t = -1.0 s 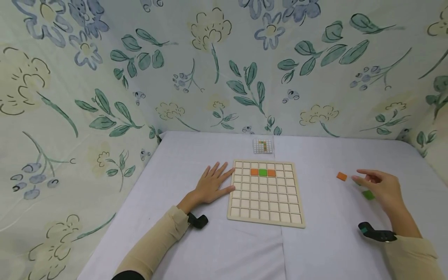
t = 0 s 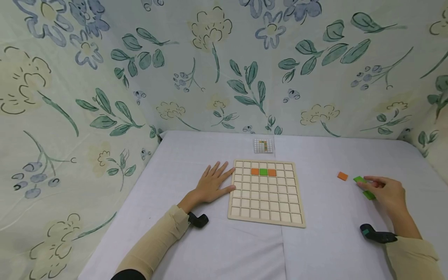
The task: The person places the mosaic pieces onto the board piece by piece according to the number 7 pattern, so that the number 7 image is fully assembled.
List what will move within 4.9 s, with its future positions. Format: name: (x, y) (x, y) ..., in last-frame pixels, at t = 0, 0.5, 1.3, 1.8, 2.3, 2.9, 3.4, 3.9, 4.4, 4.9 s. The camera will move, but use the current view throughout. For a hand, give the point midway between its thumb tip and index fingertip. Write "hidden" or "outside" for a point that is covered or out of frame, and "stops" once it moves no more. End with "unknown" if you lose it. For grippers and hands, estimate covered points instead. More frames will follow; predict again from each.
green square mosaic tile: (359, 180) (359, 180) (362, 178) (354, 175) (339, 172) (323, 173) (307, 174) (292, 175) (282, 175) (276, 177)
right hand: (368, 182) (368, 183) (370, 181) (361, 178) (347, 175) (328, 175) (313, 177) (299, 177) (288, 177) (281, 179)

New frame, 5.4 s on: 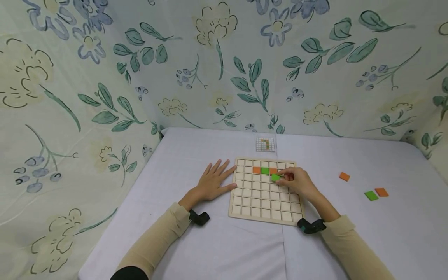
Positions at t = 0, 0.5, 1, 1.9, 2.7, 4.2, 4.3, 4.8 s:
right hand: (281, 179) (280, 179) (279, 180) (296, 174) (327, 173) (351, 177) stops

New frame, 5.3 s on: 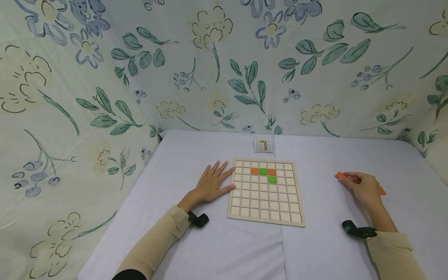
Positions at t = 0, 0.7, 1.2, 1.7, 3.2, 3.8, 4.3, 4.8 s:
orange square mosaic tile: (340, 176) (335, 173) (325, 172) (312, 172) (281, 181) (276, 184) (273, 186) (273, 187)
right hand: (348, 178) (343, 175) (332, 173) (319, 175) (286, 183) (281, 185) stops

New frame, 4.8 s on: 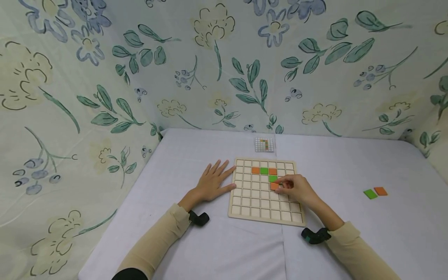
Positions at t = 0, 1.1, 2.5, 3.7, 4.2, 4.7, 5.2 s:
right hand: (279, 187) (279, 187) (342, 185) (373, 194) (385, 198) stops

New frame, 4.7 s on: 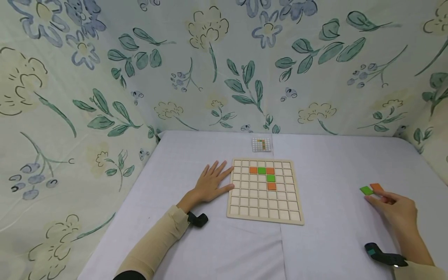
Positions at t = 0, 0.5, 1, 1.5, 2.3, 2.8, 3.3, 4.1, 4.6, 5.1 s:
green square mosaic tile: (366, 191) (366, 191) (367, 190) (367, 190) (350, 181) (336, 179) (318, 180) (294, 182) (281, 187) (276, 190)
right hand: (380, 195) (380, 195) (379, 195) (379, 194) (360, 185) (345, 182) (327, 182) (301, 186) (289, 190) (282, 192)

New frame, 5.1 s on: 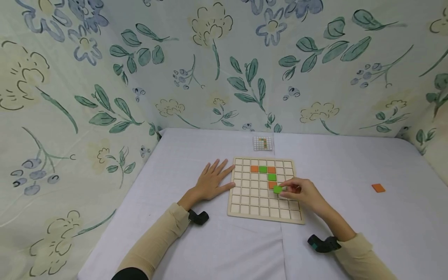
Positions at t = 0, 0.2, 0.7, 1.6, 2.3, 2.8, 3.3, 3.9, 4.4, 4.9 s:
right hand: (284, 192) (283, 193) (281, 195) (280, 195) (296, 187) (324, 180) (348, 182) (372, 182) (382, 186) (385, 191)

